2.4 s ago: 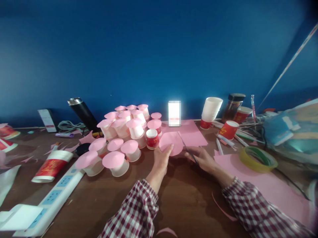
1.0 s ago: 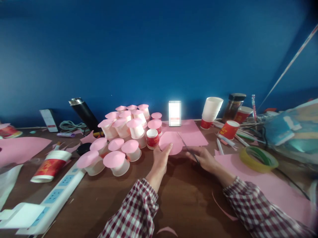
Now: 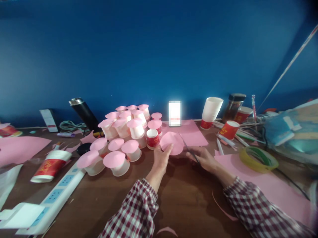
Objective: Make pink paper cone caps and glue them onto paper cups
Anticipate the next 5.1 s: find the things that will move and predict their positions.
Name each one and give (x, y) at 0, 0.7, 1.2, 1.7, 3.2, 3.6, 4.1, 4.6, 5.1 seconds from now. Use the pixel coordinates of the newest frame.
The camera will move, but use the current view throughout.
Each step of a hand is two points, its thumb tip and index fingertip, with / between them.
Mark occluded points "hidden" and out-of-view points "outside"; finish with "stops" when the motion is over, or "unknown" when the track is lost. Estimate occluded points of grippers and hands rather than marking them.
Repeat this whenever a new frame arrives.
pink paper circle: (171, 143) (175, 143) (176, 144) (183, 150) (183, 148) (176, 144) (173, 141) stops
black-handled scissors: (188, 149) (191, 153) (182, 162) (179, 169) (175, 136) (175, 144) (175, 154) stops
left hand: (174, 144)/(171, 141) (175, 144)/(175, 143) (177, 145)/(178, 145) (183, 150)/(185, 150) (182, 149)/(182, 151) (178, 144)/(178, 143) (174, 143)/(173, 140) (171, 142)/(170, 140) (171, 142)/(170, 140)
right hand: (186, 154)/(182, 152) (185, 153)/(184, 149) (185, 159)/(179, 154) (184, 157)/(183, 157) (184, 155)/(181, 150) (182, 156)/(180, 150) (191, 159)/(182, 142) (191, 159)/(187, 164) (188, 161)/(187, 168)

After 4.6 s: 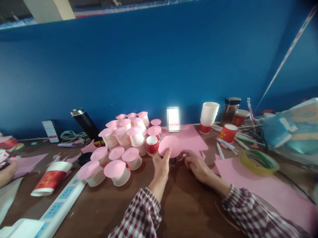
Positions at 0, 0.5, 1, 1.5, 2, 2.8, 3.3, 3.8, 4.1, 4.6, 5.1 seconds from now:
pink paper circle: (170, 147) (170, 147) (170, 146) (170, 146) (170, 146) (181, 153) (180, 153) (175, 151) (175, 150) (175, 152) (178, 151)
black-handled scissors: (172, 161) (173, 161) (173, 161) (173, 161) (173, 161) (178, 169) (180, 168) (193, 147) (194, 147) (197, 147) (197, 147)
left hand: (171, 148)/(170, 146) (170, 148)/(170, 147) (170, 148)/(169, 147) (171, 148)/(170, 147) (171, 148)/(171, 149) (181, 154)/(181, 159) (180, 153)/(181, 154) (177, 151)/(175, 145) (176, 151)/(171, 143) (175, 150)/(171, 144) (181, 154)/(179, 151)
right hand: (191, 164)/(187, 170) (188, 167)/(188, 174) (188, 165)/(187, 174) (191, 166)/(190, 172) (191, 165)/(189, 170) (183, 165)/(178, 163) (182, 165)/(178, 157) (188, 153)/(188, 143) (189, 152)/(189, 143) (189, 152)/(192, 143) (190, 152)/(192, 144)

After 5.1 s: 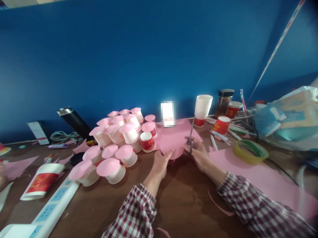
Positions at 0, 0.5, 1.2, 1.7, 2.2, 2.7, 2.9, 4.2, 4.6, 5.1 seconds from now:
pink paper circle: (172, 146) (166, 143) stops
black-handled scissors: (191, 141) (184, 144) (179, 150) stops
left hand: (174, 148)/(173, 146) (170, 145)/(166, 142) (169, 146)/(168, 144) (169, 146)/(168, 144) (169, 146)/(168, 144) (169, 146)/(166, 144) stops
right hand: (184, 146)/(186, 138) (179, 149)/(179, 143) (175, 156)/(174, 154) (175, 157)/(174, 154) (176, 157)/(173, 153) (176, 157)/(174, 152) (176, 156)/(173, 151) (176, 156)/(175, 152) (177, 156)/(175, 154) (177, 154)/(175, 150)

